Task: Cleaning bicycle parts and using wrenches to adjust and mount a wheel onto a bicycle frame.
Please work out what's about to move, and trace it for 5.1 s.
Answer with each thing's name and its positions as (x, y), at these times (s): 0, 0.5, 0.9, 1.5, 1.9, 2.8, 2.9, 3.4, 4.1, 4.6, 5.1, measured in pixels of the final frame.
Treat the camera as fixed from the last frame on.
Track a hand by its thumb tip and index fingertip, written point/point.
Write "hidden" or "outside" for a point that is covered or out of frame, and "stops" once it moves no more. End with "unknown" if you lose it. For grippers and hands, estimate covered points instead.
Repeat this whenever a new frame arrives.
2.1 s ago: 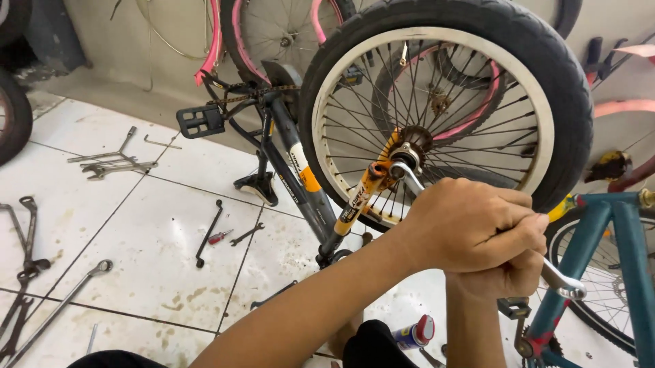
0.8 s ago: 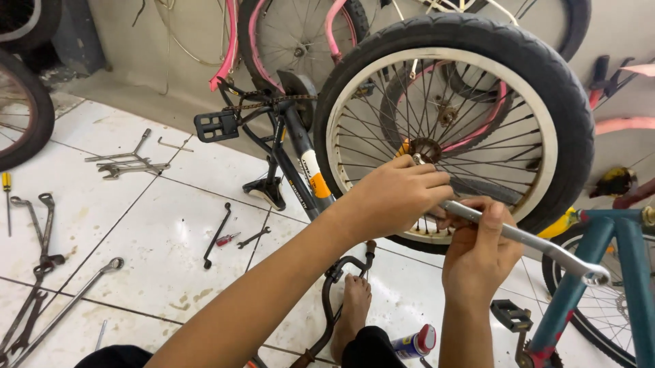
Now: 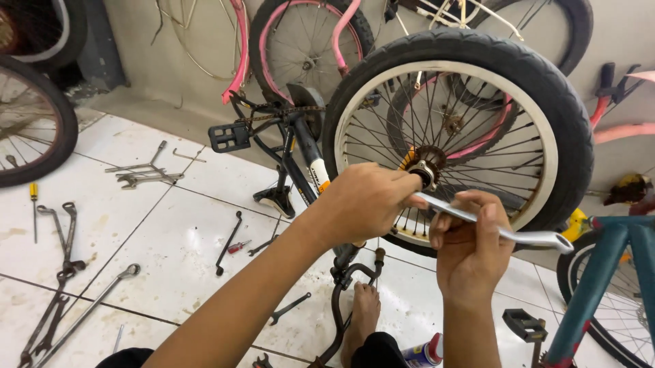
silver double-ended ring wrench: (476, 220) (322, 201) (177, 238) outside outside outside stops
black and orange bicycle frame with front wheel: (319, 176) (319, 176) (319, 176) (319, 176) (319, 176) (319, 176) (319, 176) (319, 176) (345, 188) (339, 195) (329, 219)
left hand: (421, 200)/(398, 198) (284, 208)/(289, 213) (119, 262)/(126, 289) outside outside outside/(5, 342) (12, 335)/(24, 325) (178, 265)/(186, 258) (316, 231)/(322, 195) (323, 233)/(316, 204) (308, 257)/(299, 224)
right hand: (491, 207)/(463, 197) (313, 192)/(293, 202) (140, 245)/(130, 258) outside (23, 348)/(32, 352) (36, 345)/(38, 350) (45, 331)/(46, 336) (200, 262)/(198, 265) (343, 223)/(388, 221) (370, 214)/(369, 217) (368, 209)/(371, 205)

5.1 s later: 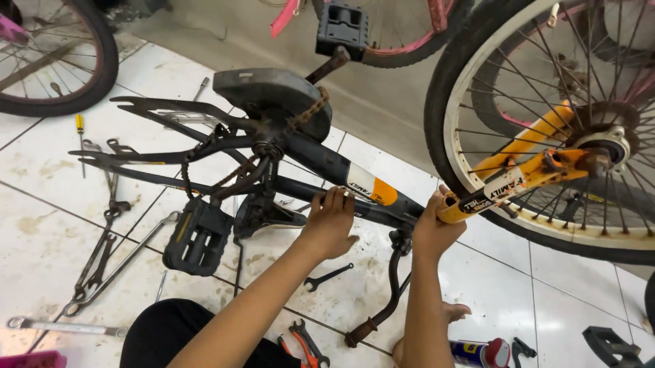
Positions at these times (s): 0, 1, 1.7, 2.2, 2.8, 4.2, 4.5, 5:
black and orange bicycle frame with front wheel: (368, 186) (362, 179) (353, 179) (362, 167) (371, 163) (373, 158) (362, 143) (368, 157)
left hand: (357, 238)/(350, 198) (250, 167)/(255, 121) (261, 156)/(323, 105) (270, 158)/(311, 135) (298, 200)/(327, 134) (317, 192)/(335, 191) (331, 206)/(350, 194) (320, 201)/(344, 194)
right hand: (438, 194)/(442, 189) (440, 194)/(441, 188) (427, 196)/(431, 193) (439, 191)/(437, 168) (441, 160)/(447, 143) (442, 140)/(452, 115) (412, 109)/(424, 80) (426, 123)/(427, 108)

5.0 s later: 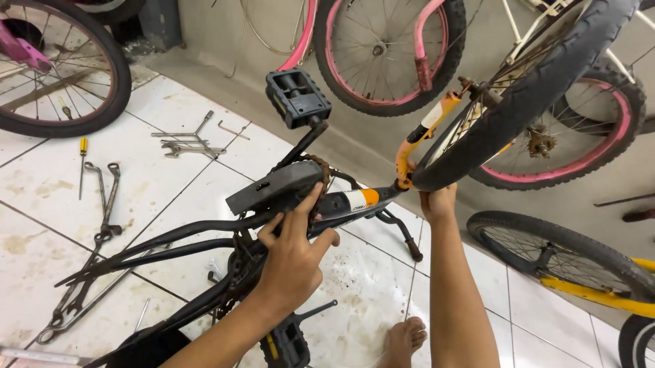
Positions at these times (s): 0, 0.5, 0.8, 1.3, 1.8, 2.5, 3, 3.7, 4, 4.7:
black and orange bicycle frame with front wheel: (361, 199) (361, 202) (362, 209) (351, 207) (353, 224) (346, 229) (359, 218) (351, 231) stops
left hand: (307, 252)/(332, 246) (308, 257)/(332, 253) (311, 286)/(338, 244) (197, 311)/(201, 219) (187, 343)/(188, 240) (188, 337)/(180, 240) (184, 336)/(179, 238) (179, 325)/(169, 242) (164, 324)/(161, 239) (180, 330)/(155, 251)
right hand: (417, 174)/(418, 160) (426, 171)/(423, 170) (416, 214)/(419, 216) (260, 224)/(300, 186) (250, 255)/(312, 196) (218, 266)/(213, 214) (207, 262)/(209, 209) (208, 265)/(204, 213) (209, 260)/(201, 209) (212, 270)/(203, 212)

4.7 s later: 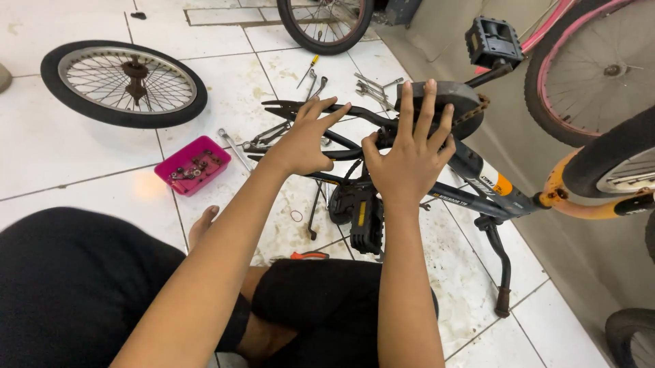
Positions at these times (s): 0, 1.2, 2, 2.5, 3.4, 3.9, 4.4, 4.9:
black and orange bicycle frame with front wheel: (494, 180) (478, 137) (477, 147) (256, 28) stops
small spoked wheel with black tire: (126, 84) (126, 84) (126, 84) (126, 84) (136, 80) (142, 92) (169, 91) (190, 111)
left hand: (328, 165)/(347, 106) (323, 169)/(347, 101) (331, 163)/(352, 102) (269, 103)/(280, 89) (175, 132)/(159, 111) (158, 102)/(160, 83) (192, 96)/(177, 67) (200, 121)/(207, 102)
right hand: (374, 138)/(407, 83) (383, 132)/(420, 81) (386, 132)/(423, 83) (302, 137)/(312, 102) (191, 167)/(189, 160) (211, 166)/(202, 159) (243, 171)/(239, 167) (236, 146)/(263, 118)

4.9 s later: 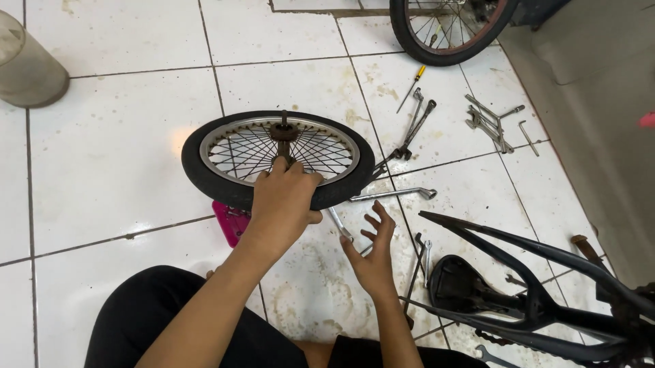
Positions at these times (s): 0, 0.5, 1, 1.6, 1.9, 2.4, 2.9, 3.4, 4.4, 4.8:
small spoked wheel with black tire: (279, 157) (281, 164) (307, 156) (320, 180) (341, 187) (343, 228) (338, 213) (316, 213) (312, 231) (335, 251)
left hand: (310, 215)/(317, 185) (324, 221)/(323, 201) (231, 111)/(210, 92) (283, 183)/(290, 132) (296, 209)/(321, 142) (294, 232)/(342, 182) (264, 220)/(268, 182) (250, 206)/(248, 197) (305, 223)/(291, 181) (319, 224)/(332, 184)
right hand: (342, 238)/(374, 203) (324, 197)/(320, 170) (336, 206)/(342, 194) (315, 279)/(334, 244) (311, 308)/(316, 269) (425, 245)/(444, 151) (366, 203)/(383, 177) (381, 209)/(390, 185) (283, 261)/(300, 239) (308, 245)/(350, 227)

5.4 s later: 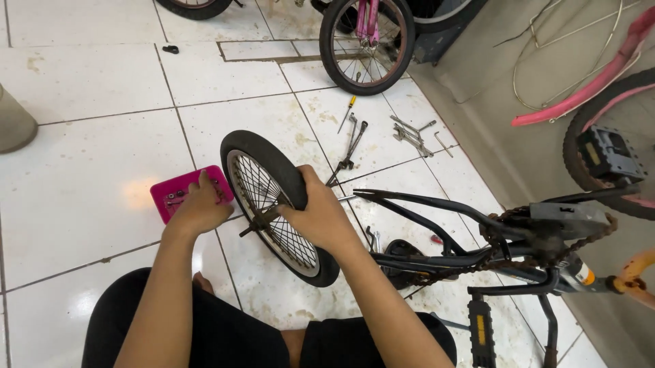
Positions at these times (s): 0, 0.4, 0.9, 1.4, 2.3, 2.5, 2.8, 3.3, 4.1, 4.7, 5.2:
small spoked wheel with black tire: (278, 210) (270, 194) (316, 177) (341, 199) (354, 208) (355, 205) (354, 205) (357, 204) (345, 214) (348, 225) (347, 227)
left hand: (232, 208)/(205, 175) (241, 191)/(194, 158) (249, 170)/(245, 155) (272, 192)/(273, 177) (295, 202)/(290, 190) (290, 199)/(284, 189) (286, 197)/(279, 193) (286, 204)/(278, 193) (280, 220)/(280, 207) (278, 224)/(277, 210) (277, 223)/(274, 214)
right hand: (285, 213)/(291, 177) (294, 200)/(289, 167) (366, 188)/(362, 151) (406, 212)/(407, 176) (421, 215)/(420, 177) (423, 216)/(424, 177) (423, 215)/(425, 178) (426, 214)/(426, 179) (414, 219)/(398, 177) (417, 244)/(410, 207) (498, 165)/(439, 180)

